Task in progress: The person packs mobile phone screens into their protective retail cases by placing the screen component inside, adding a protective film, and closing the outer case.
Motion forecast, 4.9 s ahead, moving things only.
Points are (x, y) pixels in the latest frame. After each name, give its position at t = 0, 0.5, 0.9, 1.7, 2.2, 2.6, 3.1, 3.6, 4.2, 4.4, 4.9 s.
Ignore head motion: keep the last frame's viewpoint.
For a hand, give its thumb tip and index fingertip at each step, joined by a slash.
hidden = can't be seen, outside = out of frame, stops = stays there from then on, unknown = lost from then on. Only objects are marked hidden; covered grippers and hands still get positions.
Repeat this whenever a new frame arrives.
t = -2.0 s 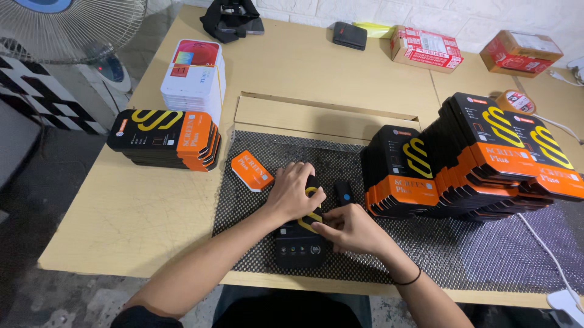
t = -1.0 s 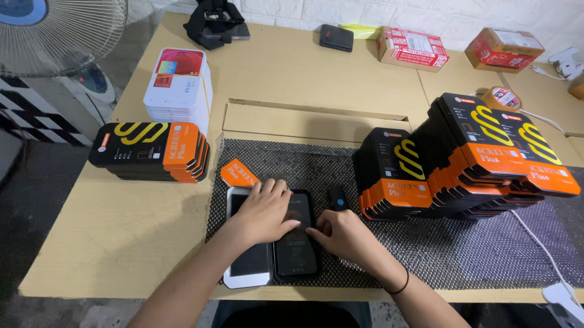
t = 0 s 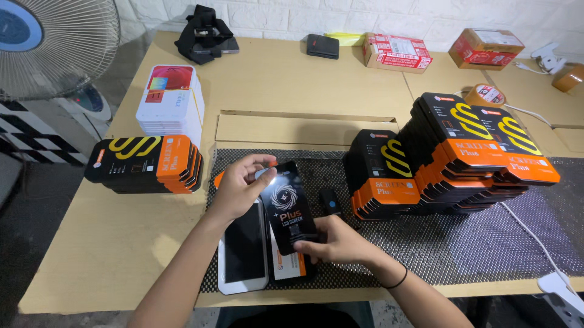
phone screen with orange back: (289, 208) (286, 202) (282, 210) (304, 185) (307, 184) (309, 183) (308, 186) (304, 191) (305, 177) (298, 186) (300, 188)
clear printed protective film: (288, 206) (285, 202) (281, 210) (298, 200) (288, 209) (282, 207) (284, 233) (282, 235) (316, 227) (317, 233) (333, 243)
left hand: (274, 172)/(275, 162) (274, 169)/(275, 164) (274, 171)/(271, 172) (300, 209)/(304, 211) (267, 210)/(259, 209) (246, 204)/(239, 201) (247, 241)/(237, 243) (255, 236)/(251, 237) (353, 266)/(351, 251) (383, 255)/(382, 243) (400, 249)/(393, 251)
right hand: (296, 247)/(303, 248) (289, 241)/(293, 246) (284, 252)/(290, 257) (300, 225)/(301, 232) (305, 226)/(305, 234) (304, 227)/(302, 228) (303, 234)/(303, 233) (298, 235)/(305, 235) (313, 225)/(318, 217) (314, 224)/(325, 220) (311, 225)/(294, 232)

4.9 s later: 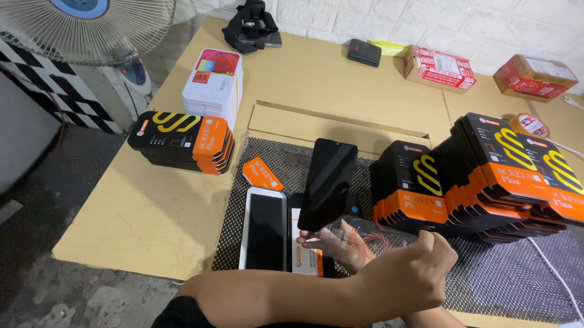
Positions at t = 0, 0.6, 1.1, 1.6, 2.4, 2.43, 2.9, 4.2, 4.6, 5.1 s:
phone screen with orange back: (328, 186) (325, 186) (337, 176) (324, 186) (312, 191) (312, 191) (316, 190) (314, 192) (350, 166) (359, 169)
clear printed protective film: (363, 242) (351, 244) (362, 196) (338, 185) (312, 190) (312, 190) (316, 190) (317, 189) (351, 217) (361, 229)
left hand: (430, 261)/(421, 262) (424, 270)/(419, 266) (349, 179)/(359, 181) (347, 151)/(335, 151) (311, 146)/(307, 148) (311, 146)/(307, 148) (316, 148)/(308, 153) (310, 146)/(302, 143) (352, 215)/(326, 144) (349, 207)/(348, 203)
right hand: (332, 225)/(314, 229) (323, 228)/(335, 245) (329, 220)/(318, 211) (324, 227)/(316, 225) (317, 232)/(309, 235) (317, 232)/(309, 234) (318, 232)/(312, 235) (322, 227)/(316, 229) (345, 214)/(339, 207) (345, 215)/(343, 207)

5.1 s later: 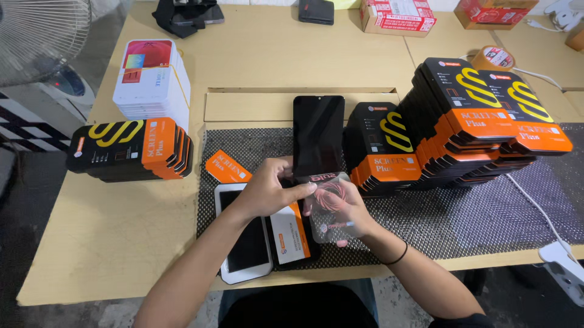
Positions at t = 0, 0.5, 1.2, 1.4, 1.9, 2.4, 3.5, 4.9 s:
phone screen with orange back: (318, 144) (311, 150) (284, 175) (282, 176) (301, 155) (278, 131) (297, 144) (245, 110)
clear printed protective film: (331, 206) (312, 174) (284, 175) (282, 176) hidden hidden hidden hidden
left hand: (313, 187)/(312, 183) (313, 171)/(310, 175) (273, 136)/(257, 171) (255, 125)/(253, 162) (318, 176)/(297, 147) (272, 141)/(269, 116) (300, 161)/(286, 122) (254, 127)/(226, 91)
right hand: (314, 194)/(311, 186) (310, 198)/(302, 205) (296, 215)/(290, 223) (301, 215)/(293, 220) (306, 196)/(308, 176) (314, 198)/(320, 161) (315, 196)/(307, 183) (288, 229)/(283, 224)

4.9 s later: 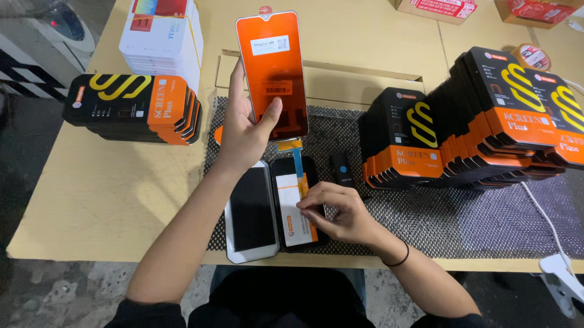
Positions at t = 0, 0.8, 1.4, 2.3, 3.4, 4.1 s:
phone screen with orange back: (273, 77) (285, 92) (331, 123) (289, 94) (292, 94) (298, 105)
small black barcode scanner: (342, 170) (342, 170) (342, 170) (344, 175) (341, 170) (355, 205)
left hand: (281, 98)/(253, 52) (290, 109)/(268, 70) (328, 153)/(326, 107) (294, 115)/(278, 73) (306, 120)/(282, 78) (303, 127)/(290, 100)
right hand: (302, 213)/(297, 207) (310, 219)/(307, 209) (327, 201)/(327, 160) (329, 173)/(334, 158) (335, 176)/(331, 156) (351, 210)/(339, 199)

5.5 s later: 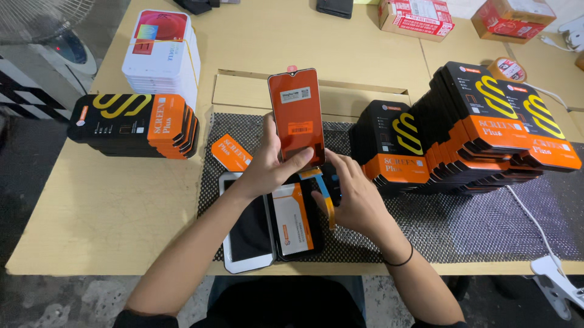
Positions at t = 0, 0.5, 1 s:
phone screen with orange back: (297, 118) (319, 138) (324, 229)
left hand: (313, 158)/(298, 120) (322, 187)/(317, 136) (286, 243)/(339, 206)
right hand: (316, 196)/(326, 150) (323, 185)/(331, 180) (340, 224)/(352, 154)

